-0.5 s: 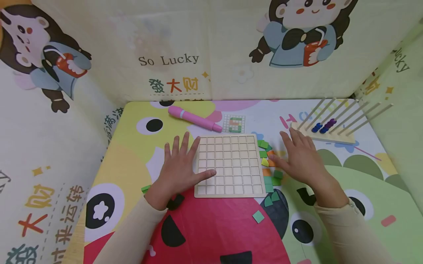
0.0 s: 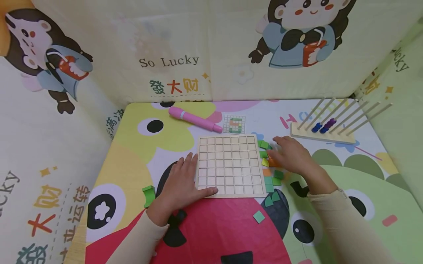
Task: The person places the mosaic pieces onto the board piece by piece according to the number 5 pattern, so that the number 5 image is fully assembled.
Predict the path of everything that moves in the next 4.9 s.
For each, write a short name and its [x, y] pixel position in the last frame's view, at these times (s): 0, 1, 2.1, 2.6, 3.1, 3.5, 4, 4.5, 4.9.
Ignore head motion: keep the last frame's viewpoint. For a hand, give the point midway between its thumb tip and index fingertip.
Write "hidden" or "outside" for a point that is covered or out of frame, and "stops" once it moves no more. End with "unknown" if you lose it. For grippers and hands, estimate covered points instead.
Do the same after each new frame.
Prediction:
dark green cut-corner tile: [269, 147] [267, 148] [250, 144] [228, 144] [218, 148] stops
right hand: [272, 146] [270, 148] [252, 143] [230, 144] [219, 148] [218, 148] [217, 147] [218, 143] [230, 140]

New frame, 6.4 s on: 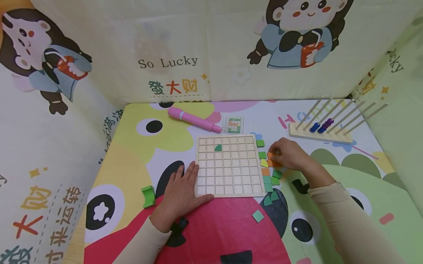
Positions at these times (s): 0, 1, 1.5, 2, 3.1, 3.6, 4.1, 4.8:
orange square tile: [270, 155] [266, 153] [245, 151] [221, 155] stops
right hand: [272, 157] [266, 154] [247, 152] [223, 156] [218, 156] [222, 155] [256, 153] [278, 165]

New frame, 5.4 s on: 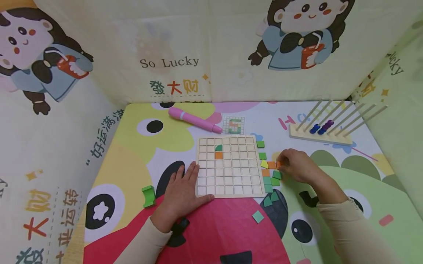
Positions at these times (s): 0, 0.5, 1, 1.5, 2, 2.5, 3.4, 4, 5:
orange square tile: [279, 165] [281, 166] [268, 160] [242, 157] [222, 161] [218, 163] stops
right hand: [280, 168] [282, 167] [270, 161] [243, 159] [223, 162] [220, 164] [219, 164] [237, 162] [272, 166]

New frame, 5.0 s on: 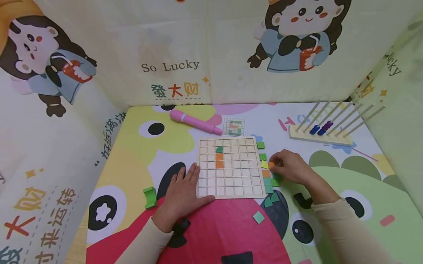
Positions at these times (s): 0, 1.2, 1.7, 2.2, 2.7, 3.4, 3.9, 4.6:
orange square tile: [271, 165] [253, 157] [235, 159] [228, 163] stops
right hand: [271, 166] [253, 159] [235, 162] [228, 164] [227, 165] [226, 165] [234, 162] [264, 167]

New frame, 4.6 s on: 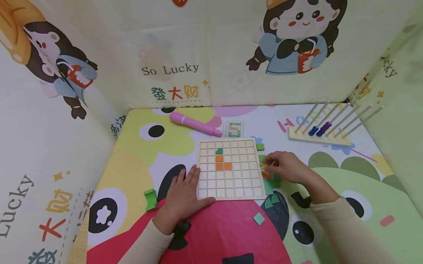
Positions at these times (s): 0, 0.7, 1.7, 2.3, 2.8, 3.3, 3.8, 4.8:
orange square tile: [266, 175] [265, 174] [266, 175] [248, 164] [235, 165] stops
right hand: [264, 168] [265, 177] [267, 177] [248, 166] [236, 166] [235, 165] [234, 166] [263, 146]

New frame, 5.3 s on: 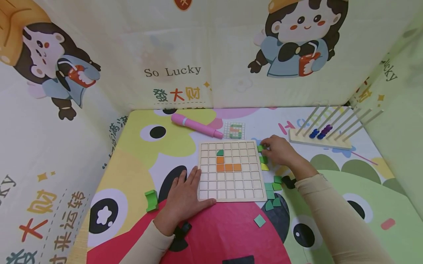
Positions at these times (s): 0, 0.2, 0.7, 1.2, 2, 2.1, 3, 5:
light green square tile: [261, 148] [261, 148] [260, 146] [247, 148] [228, 152] stops
right hand: [263, 149] [263, 151] [263, 149] [249, 147] [228, 152] [228, 152] [237, 148] [256, 145]

